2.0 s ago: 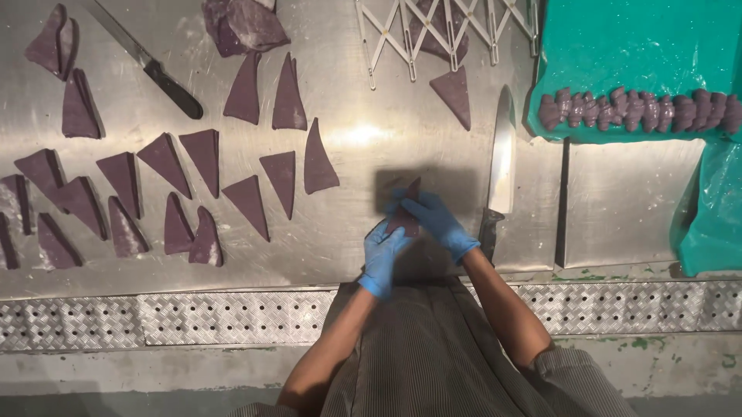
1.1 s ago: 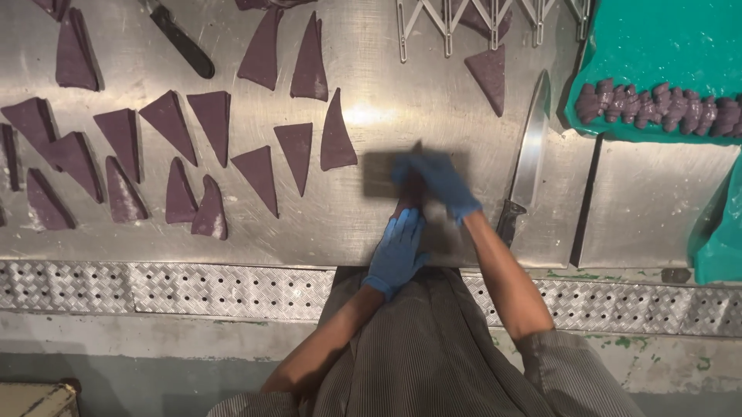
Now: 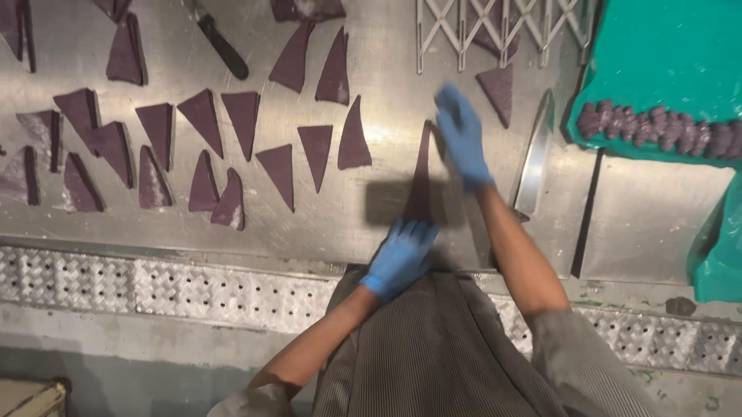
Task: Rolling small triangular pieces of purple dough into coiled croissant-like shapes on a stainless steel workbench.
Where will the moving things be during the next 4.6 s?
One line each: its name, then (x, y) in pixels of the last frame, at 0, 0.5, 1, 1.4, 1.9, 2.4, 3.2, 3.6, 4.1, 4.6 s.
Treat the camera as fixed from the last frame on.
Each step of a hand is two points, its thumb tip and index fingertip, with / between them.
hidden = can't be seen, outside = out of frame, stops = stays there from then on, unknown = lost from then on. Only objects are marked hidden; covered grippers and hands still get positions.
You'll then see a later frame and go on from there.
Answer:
purple dough piece: (420, 189) (422, 194) (421, 185) (421, 194) (421, 190) (420, 191) (422, 181) (424, 172) (421, 160) (439, 181)
left hand: (426, 259)/(432, 228) (394, 227)/(407, 218) (408, 218)/(414, 207) (403, 231)/(408, 217) (413, 228)/(407, 214) (411, 224)/(411, 213) (415, 213)/(414, 195) (420, 198)/(418, 176) (408, 170)/(413, 158) (429, 196)/(436, 176)
right hand: (440, 117)/(443, 95) (445, 235)/(434, 221) (424, 223)/(427, 214) (436, 238)/(431, 225) (421, 229)/(430, 219) (425, 224)/(422, 217) (424, 212)/(424, 199) (426, 199)/(428, 179) (425, 176)/(439, 137) (451, 195)/(445, 155)

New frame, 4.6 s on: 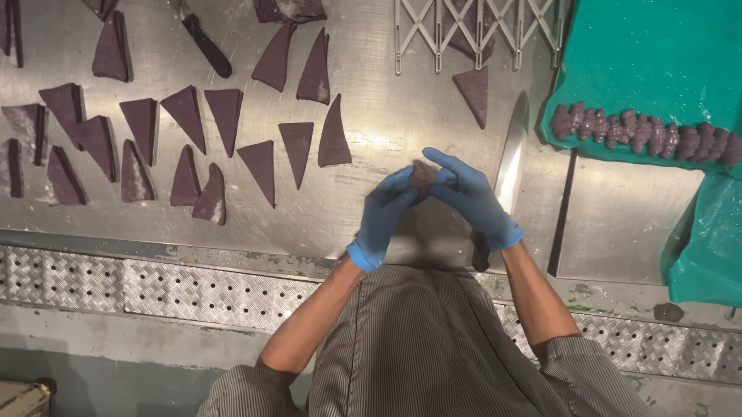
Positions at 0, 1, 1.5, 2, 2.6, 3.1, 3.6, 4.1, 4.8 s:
purple dough piece: (421, 177) (474, 202) (516, 201) (578, 181) (579, 128) (583, 78) (601, 82) stops
purple dough piece: (473, 91) (473, 91) (473, 91) (473, 91) (473, 91) (478, 87) (479, 109) (446, 180) (418, 176)
left hand: (412, 192)/(418, 174) (455, 206)/(466, 186) (496, 207)/(502, 187) (549, 193)/(552, 175) (536, 138)/(515, 116) (471, 90)/(465, 63) (467, 110)/(460, 101) (451, 194)/(451, 165) (394, 187)/(395, 169)
right hand: (432, 192)/(426, 153) (478, 198)/(482, 159) (517, 193)/(526, 158) (564, 185)/(576, 155) (572, 129)/(560, 135) (558, 79)/(572, 89) (542, 126)/(541, 122) (459, 187)/(454, 178) (482, 185)/(475, 176)

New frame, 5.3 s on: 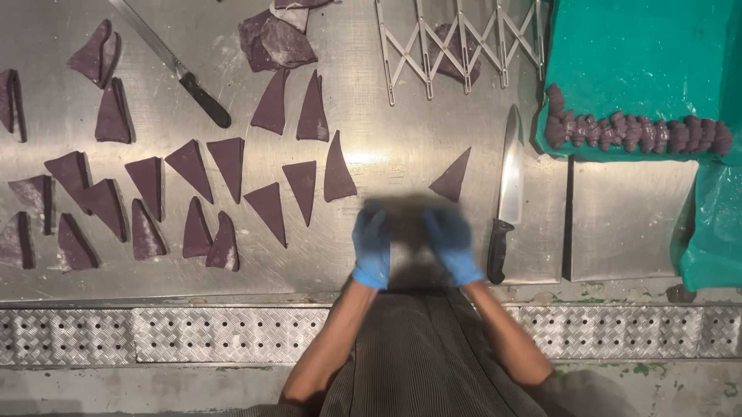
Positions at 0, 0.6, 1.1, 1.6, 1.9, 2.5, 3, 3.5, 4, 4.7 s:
purple dough piece: (396, 210) (395, 220) (392, 201) (390, 184) (392, 196) (399, 208) (399, 203) (395, 208) (397, 208) (401, 202)
left hand: (381, 216)/(378, 206) (404, 261)/(390, 233) (419, 265)/(405, 225) (421, 264)/(405, 226) (414, 268)/(411, 226) (373, 238)/(389, 230) (391, 233)/(390, 221) (378, 237)/(378, 227) (387, 240)/(386, 233) (397, 224)/(393, 209)
right hand: (427, 216)/(426, 220) (395, 213)/(389, 213) (387, 186)/(384, 183) (386, 104)/(380, 110) (397, 148)/(396, 133) (420, 245)/(414, 231) (407, 236)/(409, 226) (413, 244)/(409, 233) (403, 241)/(409, 229) (405, 237)/(406, 226)

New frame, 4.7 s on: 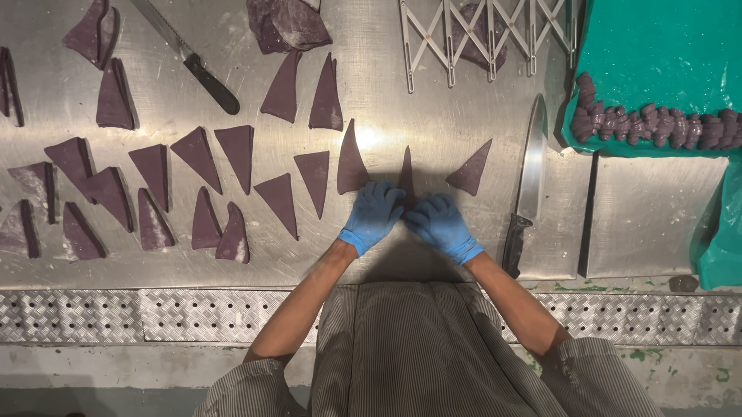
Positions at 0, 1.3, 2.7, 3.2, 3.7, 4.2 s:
purple dough piece: (407, 188) (406, 177) (446, 183) (497, 183) (558, 170) (551, 145)
left hand: (402, 210)/(398, 195) (400, 202)/(400, 186) (438, 203)/(442, 183) (492, 199)/(497, 175) (542, 180)/(548, 159) (487, 166)/(475, 153)
right hand: (410, 224)/(412, 213) (411, 202)/(412, 183) (458, 198)/(452, 158) (506, 197)/(506, 158) (565, 178)/(561, 146) (558, 139)/(548, 138)

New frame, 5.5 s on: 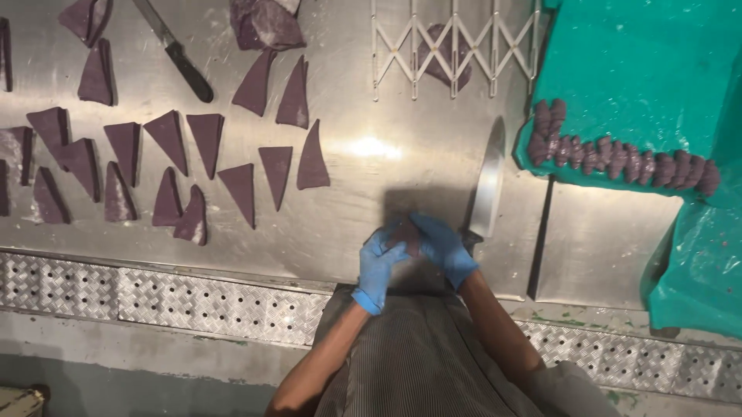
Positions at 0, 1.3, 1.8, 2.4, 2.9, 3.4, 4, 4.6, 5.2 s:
purple dough piece: (405, 236) (386, 193) (382, 210) (384, 215) (379, 213) (378, 214) (380, 211) (381, 207) (380, 202)
left hand: (403, 246)/(401, 229) (412, 285)/(402, 246) (396, 279)/(399, 243) (364, 246)/(375, 239) (375, 235)/(378, 216) (365, 252)/(373, 240) (380, 239)/(377, 221) (376, 239)/(378, 231) (381, 230)/(381, 219)
right hand: (422, 217)/(407, 219) (393, 121)/(389, 126) (397, 175)/(401, 155) (408, 252)/(401, 241) (394, 239)/(398, 233) (393, 254)/(393, 241) (388, 238)/(396, 225) (390, 240)/(388, 228) (389, 231)/(388, 217)

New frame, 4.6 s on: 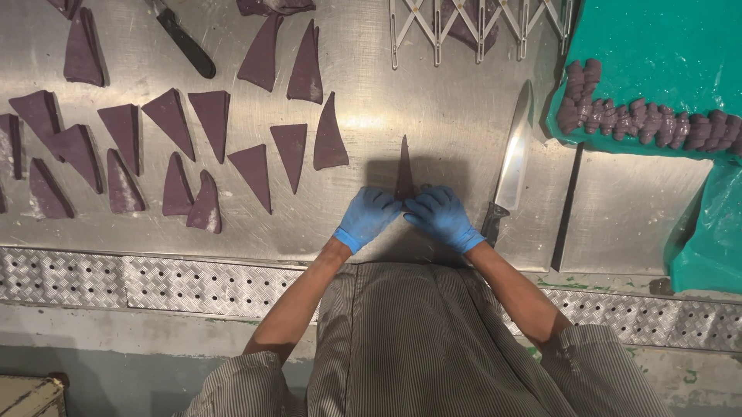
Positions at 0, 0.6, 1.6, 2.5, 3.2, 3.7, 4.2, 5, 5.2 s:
purple dough piece: (405, 182) (404, 176) (399, 152) (415, 159) (514, 170) (602, 129) (634, 50) (612, 63) (612, 63)
purple dough piece: (329, 140) (329, 140) (329, 140) (329, 140) (329, 140) (329, 140) (329, 140) (333, 133) (361, 163)
left hand: (395, 214)/(398, 206) (401, 205)/(401, 194) (404, 179)/(401, 160) (407, 170)/(415, 161) (470, 173)/(479, 152) (512, 146)/(496, 117) (345, 147)/(333, 134) (340, 136)/(334, 130) (356, 159)/(361, 146)
right hand: (410, 215)/(408, 202) (409, 206)/(408, 191) (406, 178)/(406, 158) (421, 167)/(418, 133) (491, 172)/(488, 142) (563, 139)/(554, 141) (592, 57)/(599, 75) (389, 173)/(394, 143) (366, 186)/(366, 162)

